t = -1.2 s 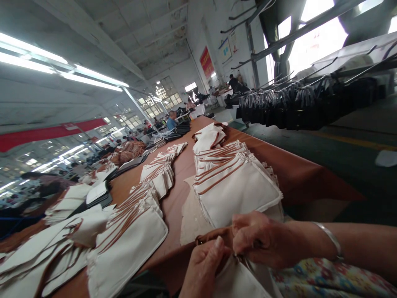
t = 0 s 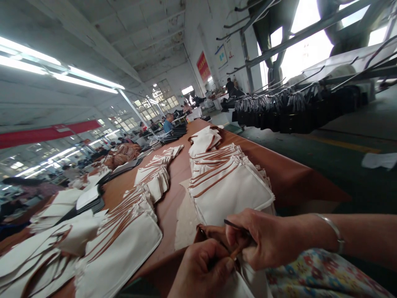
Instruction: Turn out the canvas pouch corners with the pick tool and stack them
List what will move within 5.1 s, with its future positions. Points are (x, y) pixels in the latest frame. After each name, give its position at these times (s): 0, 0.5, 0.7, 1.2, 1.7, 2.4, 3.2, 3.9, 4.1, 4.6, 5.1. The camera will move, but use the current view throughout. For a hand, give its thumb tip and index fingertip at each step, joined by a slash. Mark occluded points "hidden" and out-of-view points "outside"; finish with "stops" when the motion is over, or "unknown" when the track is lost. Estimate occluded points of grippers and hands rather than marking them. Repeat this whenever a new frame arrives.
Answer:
thin dark pick tool: (234, 226) (233, 232) (239, 231) (238, 221) (223, 204) (240, 197) (237, 229) (233, 217) (241, 228) (241, 212) (242, 222)
cream canvas pouch with brown trim: (243, 273) (247, 274) (251, 277) (249, 275) (240, 267) (229, 262) (240, 276) (240, 269) (240, 268) (237, 268) (245, 271)
left hand: (237, 259)/(226, 273) (229, 262)/(229, 273) (240, 276)/(232, 277) (240, 265)/(227, 283) (228, 243)/(223, 257) (199, 285)/(200, 271) (236, 264)/(232, 265) (230, 244)/(230, 253) (232, 247)/(231, 253) (236, 243)/(230, 256) (240, 252)/(240, 263)
right hand: (249, 259)/(237, 251) (242, 259)/(248, 259) (242, 257)/(243, 258) (235, 258)/(243, 257) (222, 233)/(220, 226) (235, 224)/(240, 223) (239, 259)/(237, 254) (238, 243)/(233, 244) (240, 241)/(236, 245) (237, 227)/(234, 235) (247, 252)/(246, 253)

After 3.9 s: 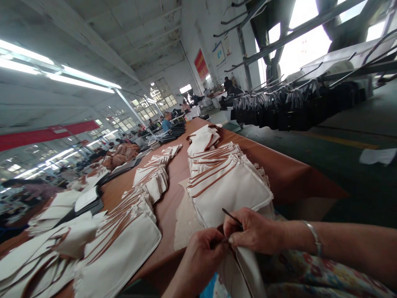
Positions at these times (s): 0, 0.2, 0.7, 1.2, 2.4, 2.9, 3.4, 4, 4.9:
thin dark pick tool: (231, 217) (239, 228) (239, 212) (241, 223) (201, 228) (169, 205) (232, 142) (220, 159) (208, 205)
cream canvas pouch with brown trim: (239, 268) (240, 267) (236, 268) (245, 270) (214, 257) (194, 235) (199, 136) stops
cream canvas pouch with brown trim: (231, 190) (231, 190) (231, 190) (231, 190) (231, 190) (231, 190) (231, 190) (236, 185) (206, 270)
left hand: (229, 245)/(228, 254) (230, 248)/(230, 254) (234, 245)/(229, 257) (239, 254)/(238, 264) unknown
right hand: (237, 243)/(232, 245) (238, 242)/(235, 246) (234, 229)/(232, 236) (246, 253)/(245, 254) (205, 277)/(202, 250) (176, 223)/(177, 219) (226, 146)/(226, 145) (224, 168)/(224, 166) (213, 236)/(197, 229)

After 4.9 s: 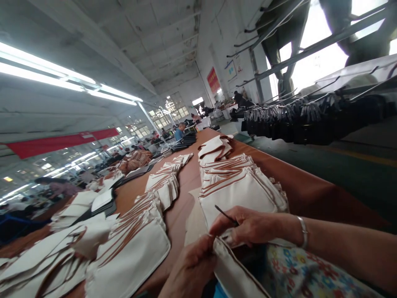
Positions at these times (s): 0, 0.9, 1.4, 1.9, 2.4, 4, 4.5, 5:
thin dark pick tool: (225, 215) (237, 225) (233, 226) (238, 227) (243, 229) (248, 244) (245, 246) (253, 245)
cream canvas pouch with brown trim: (236, 273) (245, 280) (256, 273) (262, 279) (267, 286) outside (286, 297) outside
right hand: (231, 248)/(214, 239) (240, 265)/(236, 256) (240, 262)/(238, 255) (246, 258)/(239, 258) (250, 263)/(237, 253) (256, 289)/(256, 284) (251, 284)/(263, 280) (256, 279)/(267, 279)

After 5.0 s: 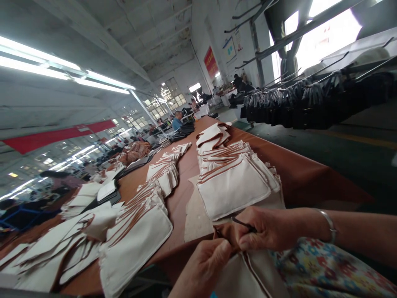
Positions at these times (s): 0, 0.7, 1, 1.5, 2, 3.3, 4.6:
thin dark pick tool: (243, 223) (246, 209) (214, 231) (241, 194) (241, 216) (243, 209) (245, 213)
cream canvas pouch with brown trim: (248, 272) (249, 267) (243, 274) (228, 263) (250, 265) (257, 262) (259, 267)
left hand: (232, 241)/(228, 270) (220, 264)/(208, 282) (233, 245)/(234, 267) (209, 289)/(219, 271) (251, 262)/(247, 248) (250, 251)/(246, 255) (235, 248)/(241, 251)
right hand: (244, 252)/(254, 252) (245, 227)/(250, 227) (226, 273)/(218, 248) (240, 223)/(244, 220) (244, 249)/(242, 236) (253, 237)/(247, 239) (252, 244)/(243, 242)

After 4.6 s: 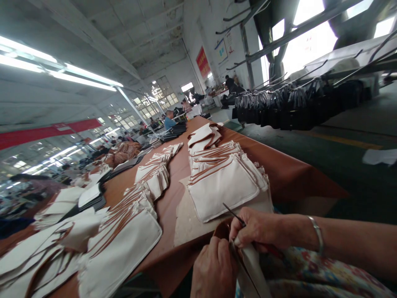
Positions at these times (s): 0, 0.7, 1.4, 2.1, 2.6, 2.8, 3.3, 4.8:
thin dark pick tool: (234, 214) (235, 217) (239, 216) (253, 245) (251, 218) (250, 210) (244, 226) (234, 204)
cream canvas pouch with brown trim: (247, 270) (247, 273) (244, 272) (246, 275) (245, 277) (245, 273) (249, 274) (242, 261)
left hand: (224, 252)/(230, 254) (235, 252)/(231, 253) (232, 238)/(230, 253) (238, 255)/(237, 261) (240, 250)/(235, 264) (239, 254)/(236, 270) (242, 252)/(240, 269) (219, 246)/(216, 256)
right hand: (241, 246)/(232, 244) (242, 254)/(241, 248) (245, 255)/(241, 249) (248, 253)/(241, 258) (253, 260)/(243, 260) (243, 229)/(239, 239) (245, 256)/(249, 256) (228, 230)/(226, 220)

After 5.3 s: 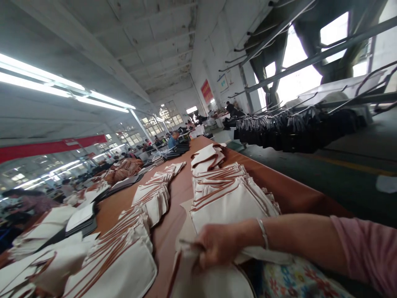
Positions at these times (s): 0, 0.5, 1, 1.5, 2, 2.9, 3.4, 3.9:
thin dark pick tool: (189, 243) (234, 161) (256, 163) hidden hidden (234, 263) (236, 248) (238, 254)
cream canvas pouch with brown trim: (208, 277) (208, 151) stops
cream canvas pouch with brown trim: (226, 208) (226, 208) (231, 215) (222, 233) outside outside outside outside
right hand: (201, 267)/(203, 262) (229, 163)/(230, 164) (249, 172)/(248, 173) (241, 191)/(236, 191) (241, 194)/(236, 196) outside (244, 288)/(244, 287) (238, 294)/(246, 286)

